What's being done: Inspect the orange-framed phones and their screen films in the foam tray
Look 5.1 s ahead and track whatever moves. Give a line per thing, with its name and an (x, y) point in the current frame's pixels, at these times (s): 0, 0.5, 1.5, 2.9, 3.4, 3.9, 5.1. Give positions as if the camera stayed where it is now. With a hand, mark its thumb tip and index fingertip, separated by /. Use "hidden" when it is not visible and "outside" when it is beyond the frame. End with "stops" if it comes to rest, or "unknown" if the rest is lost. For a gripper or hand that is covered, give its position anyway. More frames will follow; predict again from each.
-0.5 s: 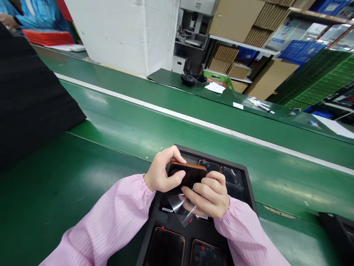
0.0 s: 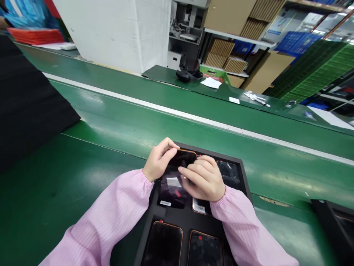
orange-framed phone: (201, 202) (201, 202) (201, 202) (201, 202) (201, 202) (201, 202) (213, 197)
left hand: (176, 149)/(176, 152) (172, 168)/(182, 148) (171, 163)/(179, 148) (174, 160)/(179, 151) (174, 160)/(179, 152) (178, 164)/(184, 155) (191, 193)/(200, 178)
right hand: (183, 175)/(176, 173) (188, 164)/(179, 158) (208, 154)/(208, 143) (216, 167)/(217, 170) (215, 166)/(220, 169) (209, 170)/(213, 167) (210, 166)/(209, 169)

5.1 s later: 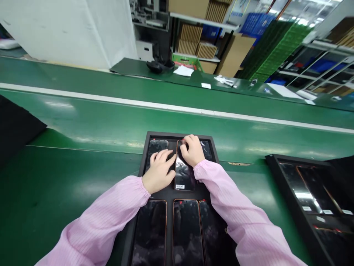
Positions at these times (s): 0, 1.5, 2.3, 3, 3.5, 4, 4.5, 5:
orange-framed phone: (185, 167) (214, 190) (214, 192) (213, 195) (213, 195) (213, 195) (218, 196) (195, 175)
left hand: (171, 170)/(178, 157) (179, 234)/(205, 196) (191, 191)/(194, 222) (190, 197)/(197, 227) (190, 199)/(199, 229) (175, 245)/(208, 236) (175, 241)/(208, 233) (194, 191)/(196, 182)
right hand: (185, 145)/(184, 148) (265, 157)/(260, 164) (266, 162)/(262, 167) (269, 162)/(263, 165) (262, 159)/(257, 163) (259, 157)/(256, 161) (269, 164)/(266, 168) (204, 140)/(202, 137)

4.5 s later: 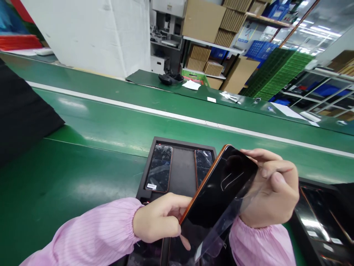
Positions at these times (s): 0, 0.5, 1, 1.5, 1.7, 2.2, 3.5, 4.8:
orange-framed phone: (219, 199) (196, 181) (185, 169) (183, 172) stops
left hand: (176, 239)/(208, 234) (196, 196)/(198, 189) (185, 184)/(181, 168) (178, 186)/(174, 167) (176, 182)/(177, 167) (172, 165)/(172, 153) (173, 169)/(173, 158) (171, 166)/(172, 155)
right hand: (266, 174)/(262, 177) (207, 150)/(206, 146) (200, 162)/(203, 152) (199, 160)/(200, 153) (201, 157)/(199, 153) (208, 159)/(207, 160) (207, 162)/(202, 155) (226, 177)/(223, 170)

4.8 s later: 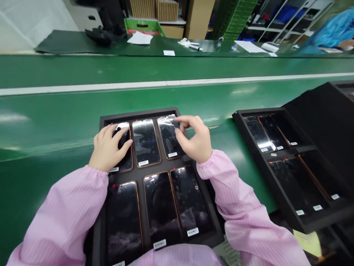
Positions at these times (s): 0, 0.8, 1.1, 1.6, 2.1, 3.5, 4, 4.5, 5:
left hand: (130, 141)/(129, 129) (150, 188)/(154, 173) (153, 189)/(155, 172) (150, 186)/(152, 178) (149, 187)/(149, 183) (140, 199)/(142, 205) (140, 199)/(141, 206) (139, 203)/(141, 208) (140, 236)/(139, 246)
right hand: (180, 129)/(174, 123) (183, 172)/(182, 178) (191, 170)/(192, 174) (187, 176)/(182, 167) (182, 183)/(174, 170) (204, 209)/(198, 199) (204, 194)/(189, 181) (185, 156)/(188, 157) (174, 169)/(168, 170)

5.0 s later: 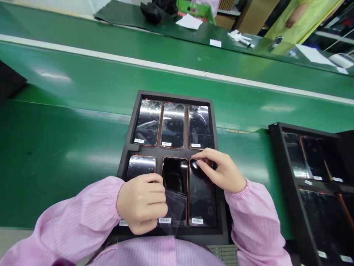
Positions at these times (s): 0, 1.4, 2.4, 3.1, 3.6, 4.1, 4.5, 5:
left hand: (156, 207)/(154, 215) (150, 159)/(154, 154) (136, 162)/(143, 158) (133, 156)/(135, 154) (134, 152)/(134, 154) (99, 222)/(105, 228) (63, 253)/(70, 260) unknown
right hand: (199, 160)/(193, 159) (186, 175)/(182, 182) (194, 174)/(192, 178) (186, 171)/(174, 157) (184, 172)/(173, 158) stops

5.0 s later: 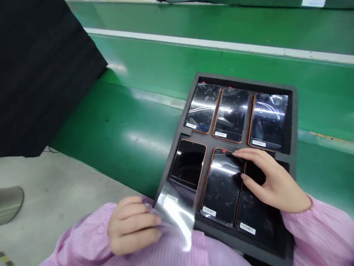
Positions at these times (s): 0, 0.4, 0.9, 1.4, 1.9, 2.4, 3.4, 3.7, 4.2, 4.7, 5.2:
orange-framed phone: (184, 176) (184, 176) (184, 176) (182, 183) (172, 173) (178, 173) (184, 174) stops
orange-framed phone: (222, 188) (222, 188) (222, 188) (222, 197) (224, 206) (215, 190) stops
orange-framed phone: (259, 207) (259, 207) (259, 207) (259, 207) (259, 207) (259, 207) (288, 228) (258, 211) (254, 205) stops
right hand: (243, 174)/(233, 155) (241, 171)/(233, 154) (239, 163)/(239, 148) (213, 161)/(223, 157) (250, 177)/(261, 166) (231, 169)/(227, 145) (325, 212)/(309, 180) (294, 204)/(278, 188) (256, 121)/(273, 107) (305, 114)/(292, 105) (269, 114)/(284, 95)

